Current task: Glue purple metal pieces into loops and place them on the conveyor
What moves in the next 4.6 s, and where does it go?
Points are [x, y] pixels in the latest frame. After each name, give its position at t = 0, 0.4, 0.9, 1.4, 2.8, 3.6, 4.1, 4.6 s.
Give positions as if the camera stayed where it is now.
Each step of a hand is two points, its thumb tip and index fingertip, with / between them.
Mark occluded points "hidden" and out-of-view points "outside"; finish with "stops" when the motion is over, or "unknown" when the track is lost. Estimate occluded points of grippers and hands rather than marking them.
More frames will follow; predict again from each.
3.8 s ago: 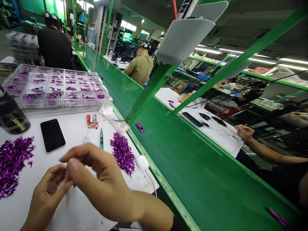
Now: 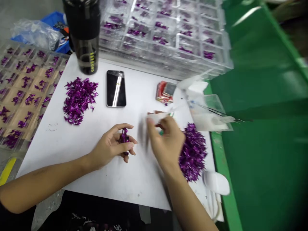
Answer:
purple toy car shell: [125, 140] [127, 143] [127, 142] [128, 146] [121, 135] [134, 145] [136, 204] [127, 211]
left hand: [135, 143]/[133, 128] [142, 150]/[137, 131] [141, 150]/[138, 131] [147, 158]/[138, 140] [126, 126]/[127, 126] [138, 163]/[158, 142] outside/[125, 178] outside/[120, 208]

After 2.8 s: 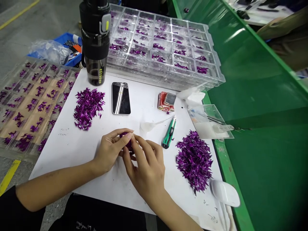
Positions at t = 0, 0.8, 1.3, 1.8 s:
purple toy car shell: [127, 141] [140, 155] [142, 222] [127, 223]
left hand: [132, 132]/[133, 133] [145, 166]/[162, 146] outside/[134, 178] outside/[127, 216]
right hand: [128, 146]/[128, 135] [138, 158]/[144, 142] [150, 230]/[151, 201] [132, 223]/[129, 209]

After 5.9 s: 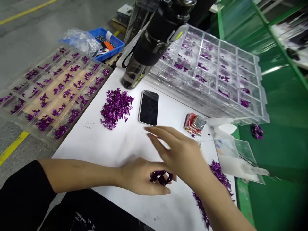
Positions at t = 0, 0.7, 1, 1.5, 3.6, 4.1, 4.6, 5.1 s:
purple toy car shell: [161, 177] [154, 160] [152, 152] [154, 153] [155, 166] [155, 165] [155, 166] [157, 171]
thin metal needle tool: hidden hidden hidden hidden [185, 172] [186, 170] [183, 166] hidden
small purple metal piece: hidden hidden [171, 157] [180, 157] hidden hidden hidden hidden
right hand: [153, 137]/[147, 133] [164, 136]/[163, 136] [169, 159]/[169, 153] [173, 161]/[171, 153] [209, 172]/[221, 167] [199, 167]/[222, 167] [194, 167]/[199, 164] unknown

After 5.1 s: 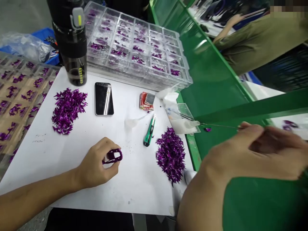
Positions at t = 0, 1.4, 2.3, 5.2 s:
purple toy car shell: [113, 156] [115, 143] [286, 189] hidden
purple toy car shell: [207, 129] [207, 129] [207, 129] [114, 143]
white plastic glue bottle: [131, 123] [131, 123] [131, 123] [154, 180]
left hand: [116, 161]/[122, 155] [119, 147]/[117, 129] [123, 160]/[132, 157] [124, 155]/[116, 131]

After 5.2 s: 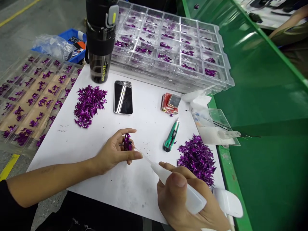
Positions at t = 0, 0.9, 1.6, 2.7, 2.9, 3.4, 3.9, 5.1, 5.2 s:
purple toy car shell: [128, 144] [127, 143] [127, 148] [128, 143] [128, 144] [127, 142] [130, 148] [136, 214] [139, 212]
white plastic glue bottle: [180, 189] [202, 180] [148, 127] stops
left hand: [146, 156]/[136, 131] [142, 152]/[135, 132] [144, 155]/[136, 135] [129, 132]/[134, 132] [131, 134]/[136, 134] [133, 135]/[134, 135] [137, 142]/[138, 142] outside outside
right hand: [162, 169]/[169, 192] [202, 162]/[192, 175] [181, 143]/[182, 143] [138, 146]/[132, 142] [137, 147]/[132, 138] [127, 148]/[127, 140] [128, 146]/[126, 144] [129, 215]/[124, 202] [128, 195]/[123, 188]

